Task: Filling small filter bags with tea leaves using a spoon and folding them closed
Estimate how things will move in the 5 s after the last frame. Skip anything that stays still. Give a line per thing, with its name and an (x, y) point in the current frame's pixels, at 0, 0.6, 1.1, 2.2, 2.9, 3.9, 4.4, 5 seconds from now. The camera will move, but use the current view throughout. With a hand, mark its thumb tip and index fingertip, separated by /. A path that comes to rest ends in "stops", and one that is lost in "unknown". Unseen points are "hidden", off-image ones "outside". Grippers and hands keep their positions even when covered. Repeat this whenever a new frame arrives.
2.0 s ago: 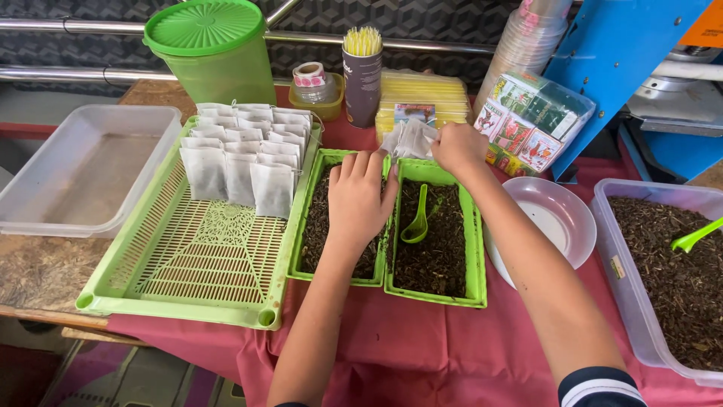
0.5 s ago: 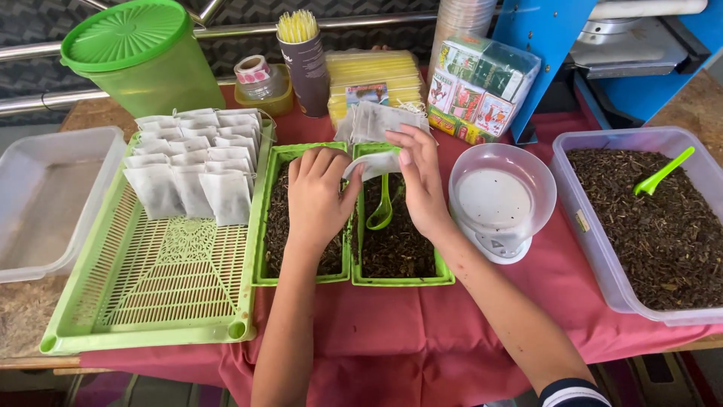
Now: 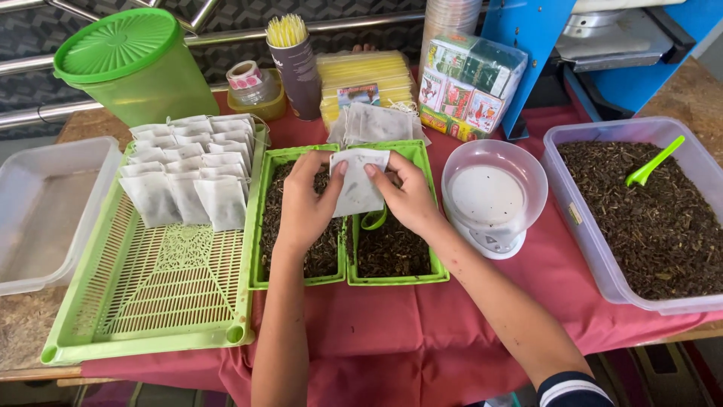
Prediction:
right hand: (366, 166)/(362, 161) (362, 172)/(365, 151) (362, 176)/(368, 170) (358, 187)/(365, 190) (363, 189)/(361, 184) (370, 169)/(364, 162) (371, 169)/(361, 158) (377, 171)/(363, 175)

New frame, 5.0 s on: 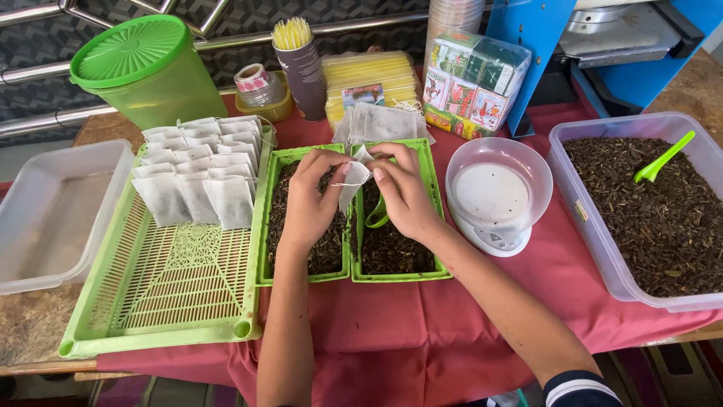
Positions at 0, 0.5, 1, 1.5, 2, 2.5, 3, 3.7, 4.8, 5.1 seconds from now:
left hand: (347, 164)/(355, 162) (348, 167)/(357, 163) (345, 166)/(354, 162) (344, 166)/(353, 161) (342, 164)/(349, 161) (332, 161)/(338, 159) (331, 161)/(337, 159) (334, 163)/(340, 159) (327, 160)/(340, 157) (340, 166)/(351, 164)
right hand: (378, 170)/(365, 173) (370, 172)/(365, 172) (378, 172)/(363, 174) (377, 173)/(362, 172) (375, 171)/(361, 173) (360, 182)/(370, 183) (360, 180)/(371, 183) (364, 182)/(368, 179) (361, 185)/(364, 177) (357, 188)/(359, 182)

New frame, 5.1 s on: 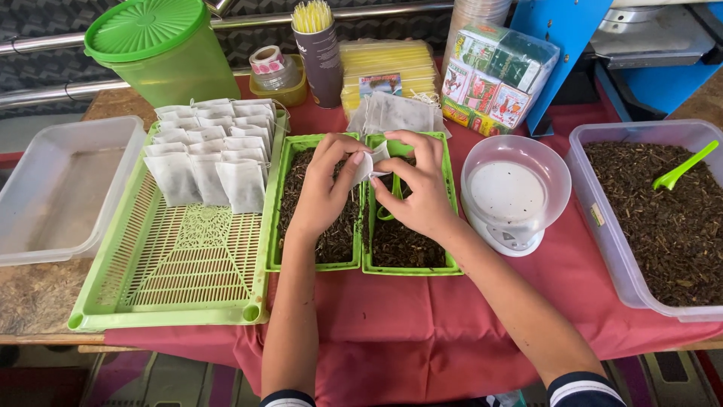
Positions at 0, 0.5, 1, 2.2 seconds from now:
small green plastic spoon: (391, 201) (391, 201) (391, 201) (396, 176)
left hand: (359, 154)/(371, 152) (339, 145)/(349, 141) (339, 145)/(350, 142) (350, 149)/(356, 144)
right hand: (374, 177)/(377, 172) (396, 156)/(393, 134) (395, 191)/(392, 162) (403, 163)/(407, 157)

